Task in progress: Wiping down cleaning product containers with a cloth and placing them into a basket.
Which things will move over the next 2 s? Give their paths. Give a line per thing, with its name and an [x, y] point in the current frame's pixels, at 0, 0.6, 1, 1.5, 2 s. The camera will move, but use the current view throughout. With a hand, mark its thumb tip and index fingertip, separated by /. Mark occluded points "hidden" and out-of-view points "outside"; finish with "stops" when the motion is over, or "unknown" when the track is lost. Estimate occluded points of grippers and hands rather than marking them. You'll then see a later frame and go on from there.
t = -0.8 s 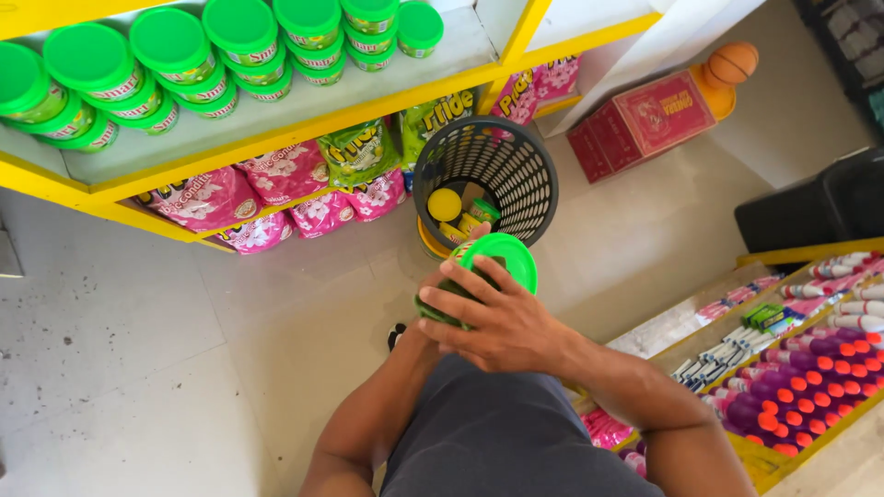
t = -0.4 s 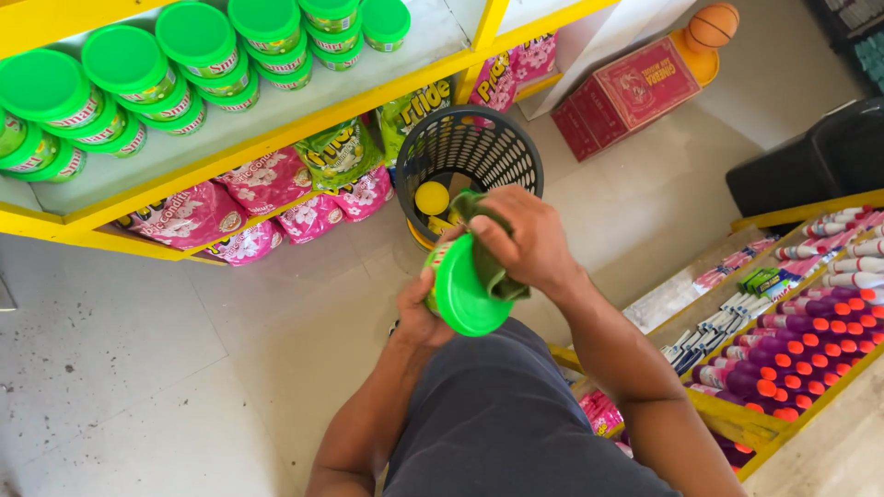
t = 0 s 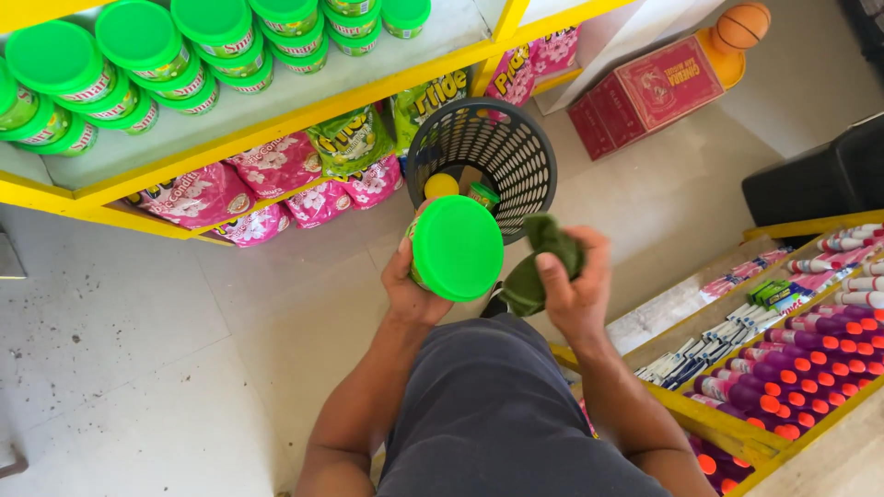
green-lidded dishwashing paste tub: [454, 248] [467, 272] [453, 268] [462, 273] [476, 280]
dark green cloth: [541, 265] [491, 264] [509, 281] [509, 311] [497, 328]
left hand: [403, 242]/[428, 200] [447, 261]/[467, 218] [408, 252]/[443, 211] [418, 246]/[454, 226] [434, 255]/[470, 256]
right hand: [539, 256]/[566, 227] [472, 277]/[481, 239] [495, 292]/[500, 263] [491, 326]/[489, 299] [483, 340]/[481, 314]

